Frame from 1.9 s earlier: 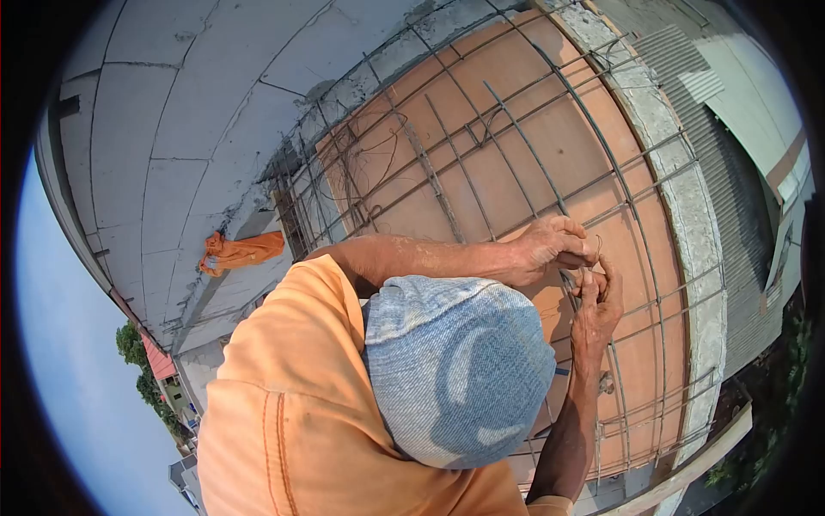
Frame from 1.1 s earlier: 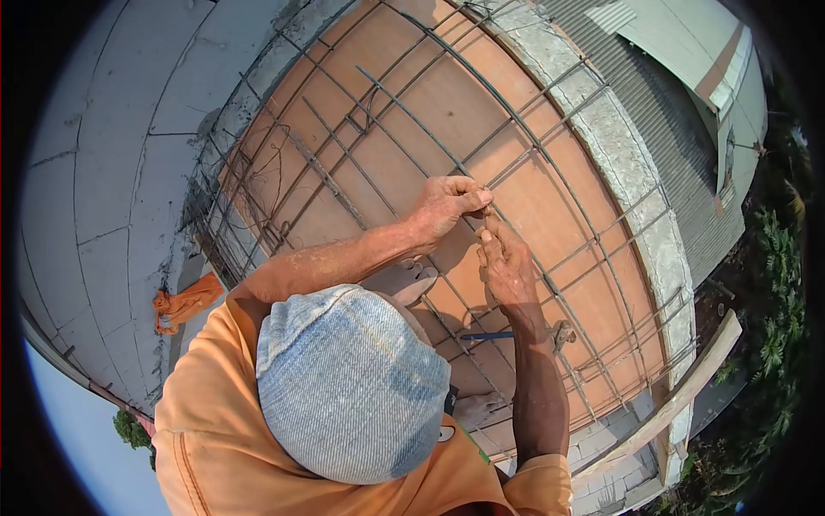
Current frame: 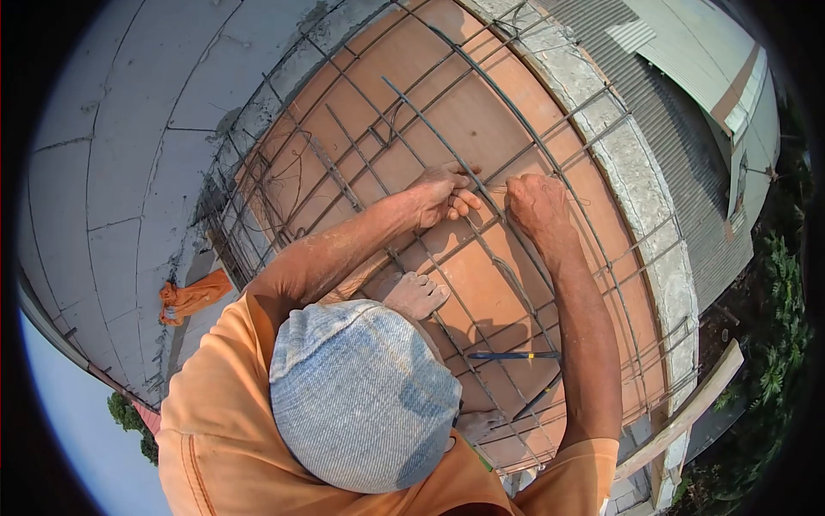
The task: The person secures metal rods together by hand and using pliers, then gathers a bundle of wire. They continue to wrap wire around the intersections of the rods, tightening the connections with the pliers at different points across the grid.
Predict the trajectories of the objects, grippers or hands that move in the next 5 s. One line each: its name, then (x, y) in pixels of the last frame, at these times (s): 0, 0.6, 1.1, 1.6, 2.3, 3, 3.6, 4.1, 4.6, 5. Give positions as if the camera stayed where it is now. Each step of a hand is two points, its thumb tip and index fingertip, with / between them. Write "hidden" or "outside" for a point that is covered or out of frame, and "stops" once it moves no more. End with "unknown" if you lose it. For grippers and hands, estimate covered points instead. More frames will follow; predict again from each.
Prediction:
short piece of thin tie wire: (496, 190) (486, 188) (487, 186) (482, 185) (474, 185) (482, 170) (485, 173) (478, 177) (499, 190) (513, 190)
left hand: (462, 174)/(474, 168) (467, 180)/(474, 178) (470, 180)/(470, 189) (471, 177)/(459, 185) (476, 181)/(472, 198) (470, 170)/(479, 156) (478, 183)/(481, 170) (468, 183)/(492, 185) (487, 184)/(496, 183) (487, 183)/(494, 182)
right hand: (517, 186)/(518, 190) (504, 183)/(506, 186) (507, 185)/(507, 185) (497, 188)/(499, 185) (482, 189)/(487, 178) (485, 181)/(494, 177) (485, 178)/(498, 166) (487, 181)/(500, 172) (494, 218)/(513, 176) (544, 384)/(559, 382)

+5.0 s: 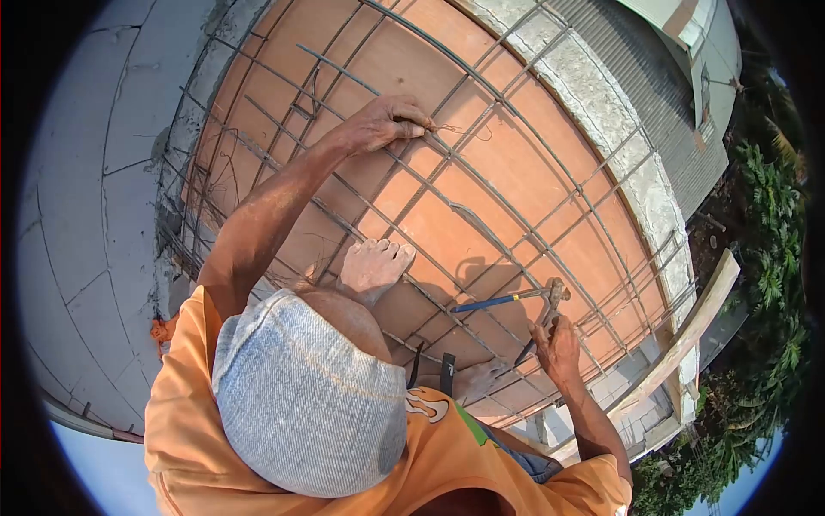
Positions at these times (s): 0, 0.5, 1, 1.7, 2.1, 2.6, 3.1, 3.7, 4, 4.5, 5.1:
pliers with blue and yellow handles: (536, 304) (520, 303) (550, 303) (540, 147) (511, 114) (471, 94) (469, 96) (470, 99) (470, 103) (472, 109) (461, 136)
short piece of thin tie wire: (454, 129) (455, 129) (460, 124) (449, 129) (449, 131) (440, 130) (437, 133) (434, 135) stops
right hand: (536, 325)/(552, 320) (524, 287)/(520, 290) (529, 305)/(529, 299) (576, 169)/(575, 149) (551, 125)/(549, 99) (512, 99)/(508, 74) (512, 103)/(500, 75) (514, 102)/(509, 85) (508, 110)/(507, 89) (511, 112)/(510, 96) (498, 148)/(514, 137)

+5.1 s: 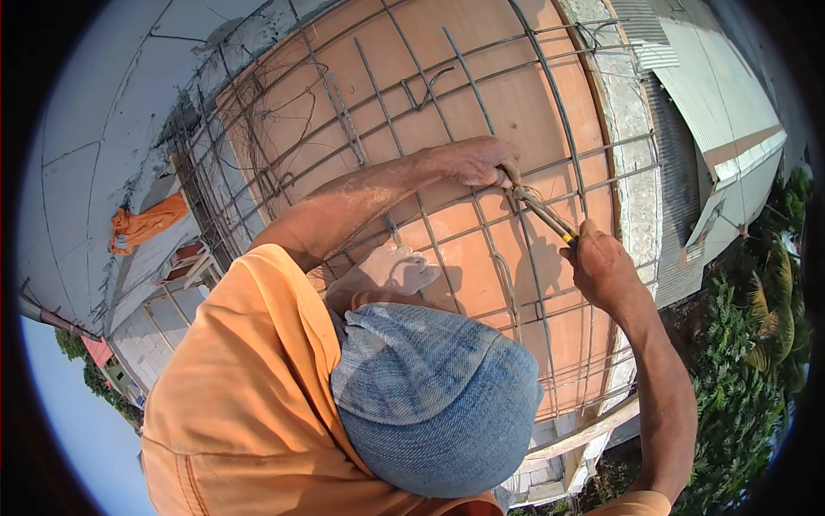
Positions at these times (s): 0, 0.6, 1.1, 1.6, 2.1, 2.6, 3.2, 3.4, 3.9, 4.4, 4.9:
pliers with blue and yellow handles: (559, 227) (534, 253) (537, 251) (549, 246) (556, 240) (547, 240) (558, 235) (560, 231) (561, 231) (553, 241) (565, 231)
left hand: (506, 185)/(514, 183) (538, 200)/(541, 228) (549, 193)/(549, 211) (551, 182)/(570, 205) (549, 175)/(568, 199) (552, 183)/(553, 200) (553, 172)/(569, 195) (560, 174)/(563, 190) (538, 163)/(569, 194) (546, 173)/(549, 194) (558, 169)/(563, 187)
right hand: (573, 245)/(588, 243) (541, 248)/(527, 267) (537, 309)/(571, 275) (573, 280)/(552, 287) (582, 284)/(592, 261) (548, 283)/(580, 267) (583, 259)/(580, 279) (561, 286)/(603, 227) (583, 258)/(585, 282) (573, 289)/(589, 254) (584, 263)/(590, 284)

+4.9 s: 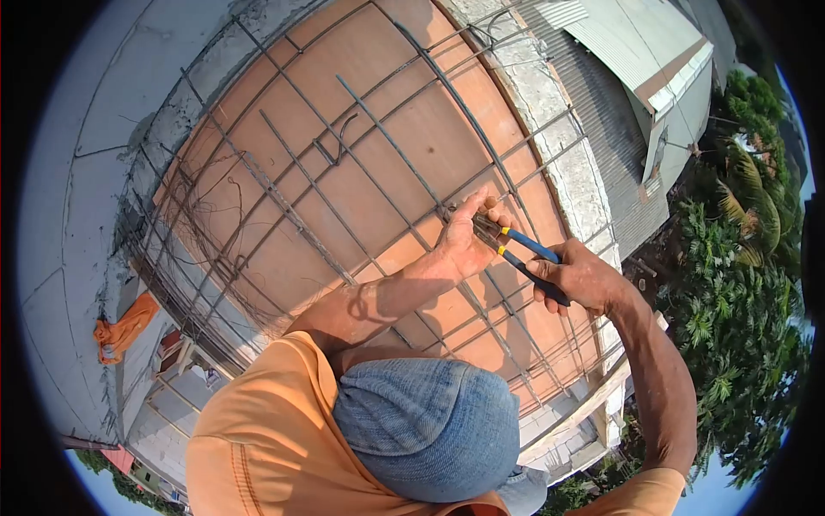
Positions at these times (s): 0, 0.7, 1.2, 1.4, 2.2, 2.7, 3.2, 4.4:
pliers with blue and yellow handles: (503, 240) (498, 234) (489, 251) (496, 251) (499, 245) (498, 252) (497, 246) (493, 256)
left hand: (481, 182)/(491, 196) (451, 185)/(497, 201) (474, 186)/(479, 205) (472, 187)/(480, 207) (480, 185)/(483, 206) (458, 184)/(480, 200) (458, 190)/(485, 212) (465, 185)/(473, 209)
right hand: (528, 266)/(541, 281) (537, 258)/(555, 269) (509, 297)/(531, 264) (527, 288)/(542, 257) (543, 273)/(545, 240) (519, 278)/(520, 296) (530, 287)/(538, 290) (510, 308)/(529, 285)

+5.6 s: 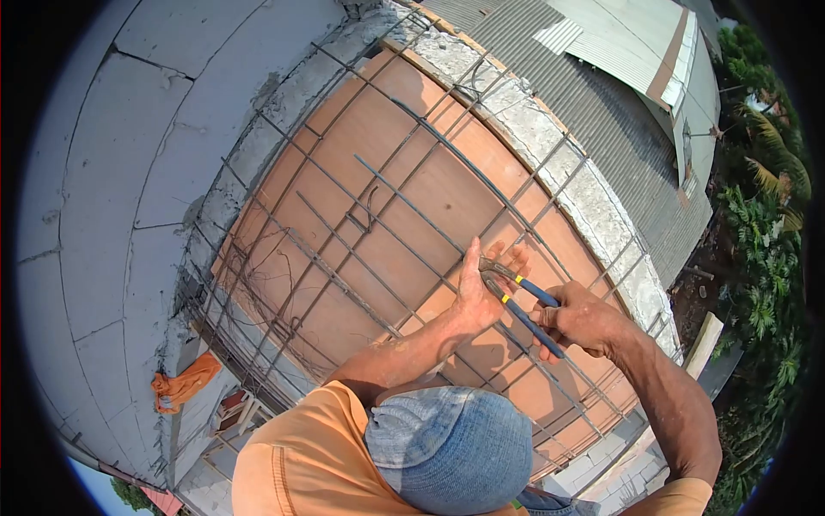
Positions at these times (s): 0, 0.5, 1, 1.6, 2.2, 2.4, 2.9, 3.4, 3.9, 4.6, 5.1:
left hand: (474, 234)/(501, 243) (479, 238)/(494, 255) (481, 247)/(500, 258) (480, 255)/(501, 260) (475, 233)/(509, 236) (475, 233)/(494, 245) (473, 237)/(509, 248) (484, 236)/(498, 253) (481, 240)/(498, 250) (475, 243)/(496, 258) (496, 247)/(499, 263)
right hand: (536, 314)/(547, 327) (536, 331)/(545, 307) (553, 315)/(553, 316) (560, 296)/(559, 273) (540, 327)/(537, 335) (531, 323)/(537, 322) (541, 327)/(543, 325) (534, 317)/(545, 291) (537, 332)/(531, 348) (534, 335)/(541, 305) (524, 333)/(542, 311)

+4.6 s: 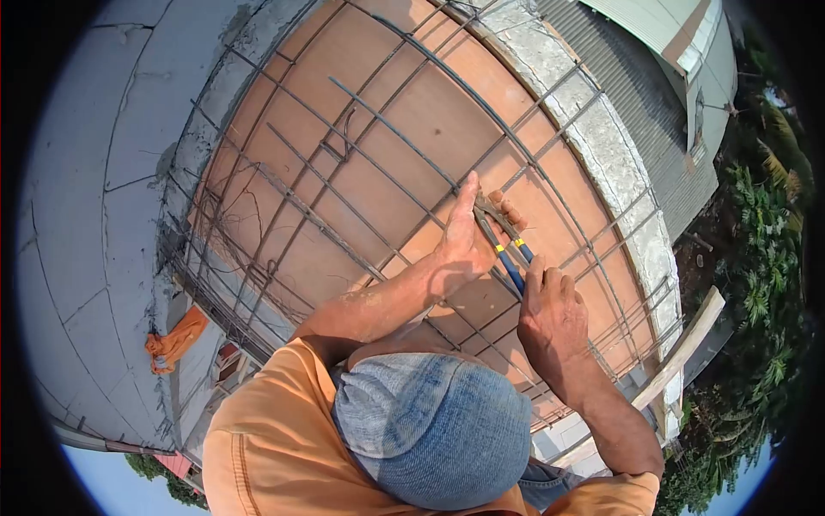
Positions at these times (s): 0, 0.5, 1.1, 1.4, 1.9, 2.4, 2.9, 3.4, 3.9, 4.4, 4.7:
pliers with blue and yellow handles: (508, 245) (503, 245) (500, 248) (505, 247) (511, 261) (512, 284) (498, 290) (531, 261) (529, 261) (505, 252) (506, 253)
left hand: (468, 175)/(492, 193) (492, 180)/(495, 198) (493, 183)/(495, 197) (496, 181)/(510, 199) (511, 181)/(520, 200) (528, 214)/(546, 225) (515, 232)/(534, 238) (438, 233)/(444, 211) (385, 250)/(356, 211) (387, 250)/(364, 211) (388, 251)/(368, 211)
right hand: (533, 288)/(543, 253) (521, 287)/(544, 260) (520, 279)/(521, 288) (515, 300)/(535, 289) (498, 311)/(544, 261) (502, 312)/(506, 314) (487, 309)/(474, 305) (522, 274)/(521, 281) (536, 274)/(548, 248) (512, 261)/(522, 240) (509, 257)/(519, 240)

